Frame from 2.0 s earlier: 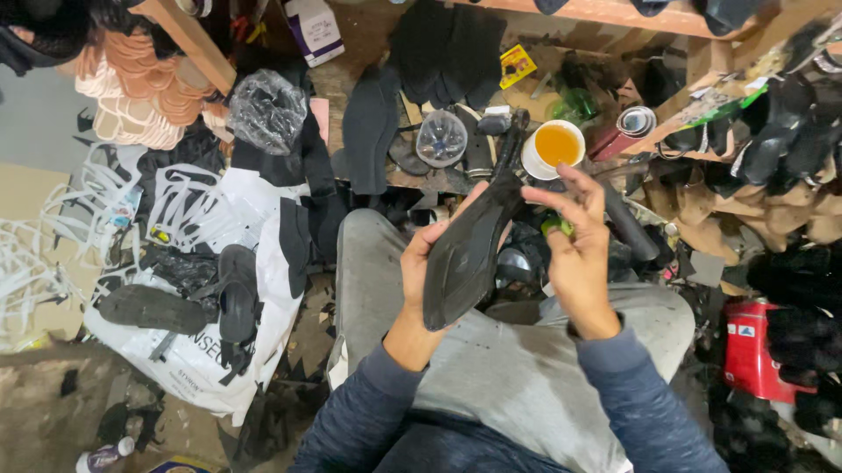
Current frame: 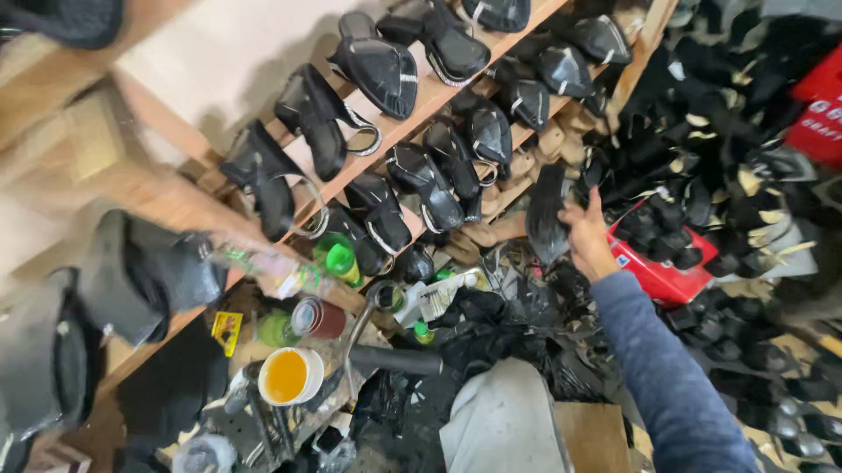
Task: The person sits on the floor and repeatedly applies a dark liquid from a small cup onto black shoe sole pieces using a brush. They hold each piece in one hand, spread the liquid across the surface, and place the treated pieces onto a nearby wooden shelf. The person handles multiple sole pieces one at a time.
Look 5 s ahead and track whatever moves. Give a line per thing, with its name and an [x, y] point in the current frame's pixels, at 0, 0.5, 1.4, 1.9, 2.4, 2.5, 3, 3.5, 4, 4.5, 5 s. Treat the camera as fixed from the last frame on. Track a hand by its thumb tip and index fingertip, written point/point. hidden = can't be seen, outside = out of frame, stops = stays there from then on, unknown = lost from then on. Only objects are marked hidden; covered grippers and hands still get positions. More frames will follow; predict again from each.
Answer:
black pointed shoe sole: hidden hidden [157, 456] outside outside outside outside outside outside outside outside
right hand: [562, 214]/[593, 184] [546, 158]/[584, 141] [419, 409]/[418, 368] [400, 453]/[378, 414] [358, 384]/[326, 349] [351, 373]/[314, 347] [350, 345]/[337, 347] outside outside outside outside

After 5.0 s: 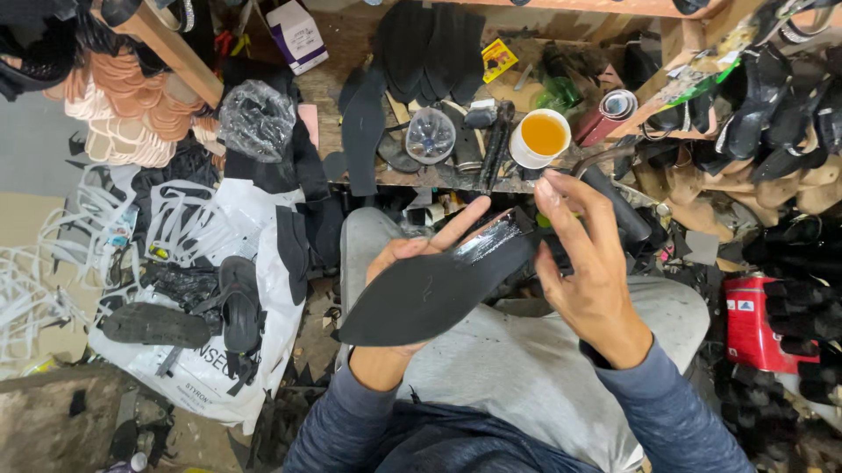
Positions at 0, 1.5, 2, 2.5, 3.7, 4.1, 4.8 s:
black pointed shoe sole: [441, 286] [422, 264] [434, 252] [461, 218] [454, 199] [439, 246] [450, 273]
left hand: [412, 241]/[486, 206] [391, 235]/[426, 192] [399, 232]/[436, 194] [419, 207]/[469, 150] [401, 189]/[433, 136] [418, 203]/[457, 174] [407, 236]/[482, 202]
right hand: [543, 246]/[542, 186] [537, 207]/[528, 183] [565, 169]/[549, 147] [515, 274]/[495, 236] [494, 309]/[457, 279] [509, 272]/[520, 182] [566, 222]/[535, 202]

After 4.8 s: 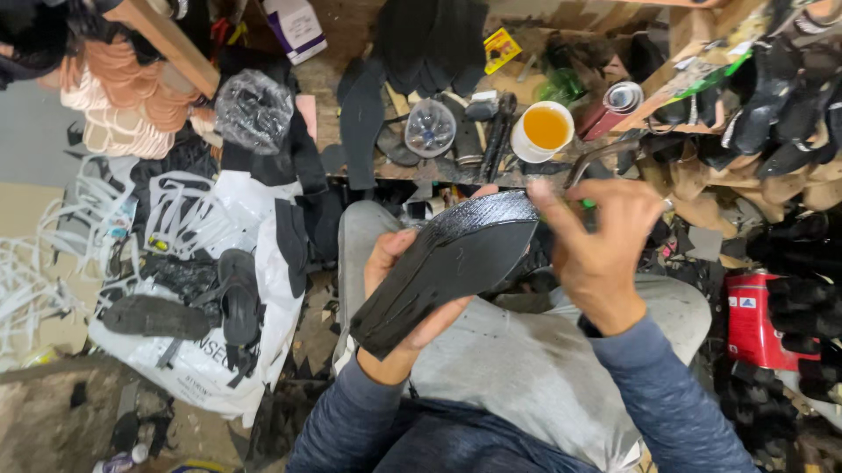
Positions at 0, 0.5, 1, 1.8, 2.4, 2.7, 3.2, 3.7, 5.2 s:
black pointed shoe sole: [447, 269] [443, 263] [449, 273] [432, 246] [458, 231] [462, 229] [459, 233] [445, 227] [439, 266]
left hand: [404, 232]/[480, 198] [399, 239]/[468, 195] [400, 256]/[461, 212] [388, 236]/[425, 189] [415, 227]/[445, 203] [415, 227]/[450, 183] [417, 211]/[455, 179] [393, 210]/[436, 192] [400, 250]/[433, 227]
right hand: [566, 218]/[535, 197] [519, 260]/[485, 243] [570, 218]/[502, 183] [566, 178]/[547, 159] [523, 243]/[496, 207] [511, 267]/[477, 235] [515, 257]/[453, 219] [494, 256]/[448, 253] [542, 233]/[500, 194]

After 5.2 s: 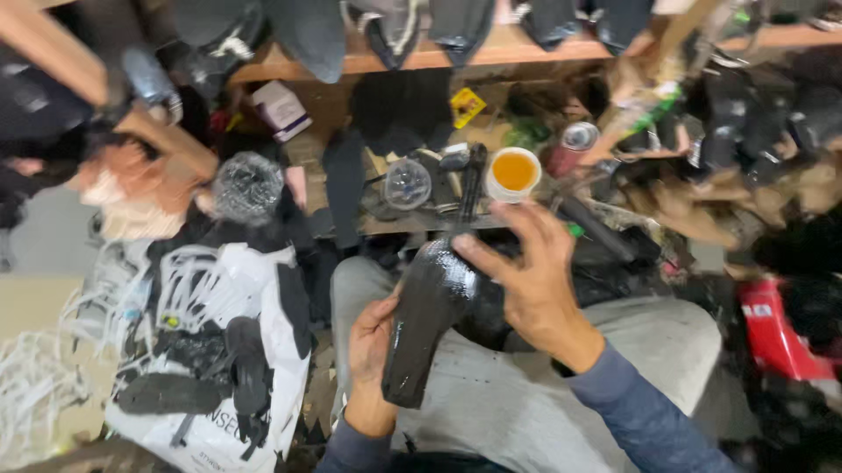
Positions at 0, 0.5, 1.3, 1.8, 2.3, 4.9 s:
black pointed shoe sole: [429, 313] [456, 303] [742, 332] [704, 296] [643, 261] hidden
left hand: [390, 301]/[420, 276] [419, 280]/[445, 258] [483, 289]/[491, 260] [455, 288]/[462, 264] [424, 289]/[430, 267] [464, 292]/[470, 288]
right hand: [520, 270]/[471, 239] [496, 314]/[550, 268] [746, 378]/[829, 354] [720, 313]/[769, 299] [654, 272]/[692, 255] [750, 270]/[787, 258]

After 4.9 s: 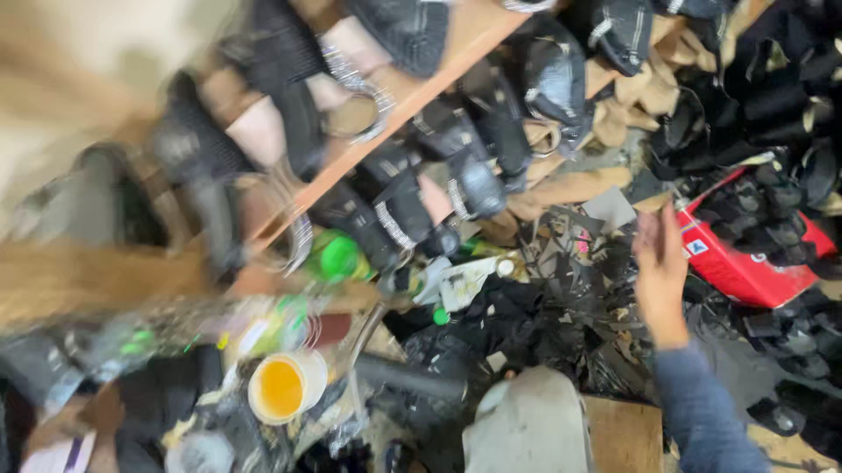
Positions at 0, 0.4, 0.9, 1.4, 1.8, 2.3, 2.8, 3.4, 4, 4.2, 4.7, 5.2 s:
black pointed shoe sole: outside outside [153, 460] outside outside outside outside outside outside outside outside outside
left hand: [378, 458]/[387, 441] outside [202, 453]/[164, 459] outside outside outside outside outside outside outside outside outside
right hand: [649, 234]/[678, 198] [534, 356]/[531, 316] outside [355, 350]/[316, 337] [331, 405]/[301, 411] outside outside outside outside outside outside outside

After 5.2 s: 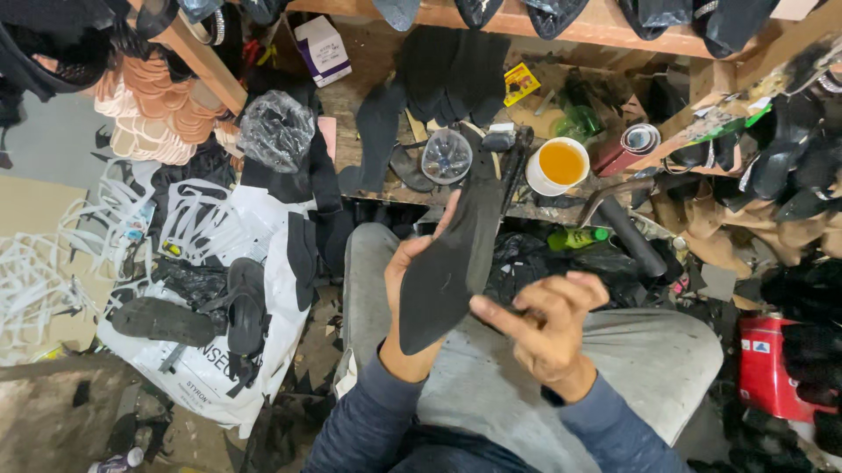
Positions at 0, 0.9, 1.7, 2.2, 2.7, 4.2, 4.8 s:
black pointed shoe sole: [451, 260] [478, 230] [499, 226] [505, 224] [474, 204] [487, 260] [483, 257]
left hand: [420, 238]/[465, 191] [436, 213]/[484, 174] [453, 215]/[503, 162] [458, 217]/[507, 152] [417, 204]/[450, 152] [436, 256]/[486, 223] [434, 236]/[492, 186]
right hand: [511, 299]/[493, 288] [592, 218]/[574, 191] [559, 271]/[532, 219] [563, 275]/[524, 235] [498, 333]/[490, 283] [577, 268]/[544, 235] [531, 287]/[485, 260]

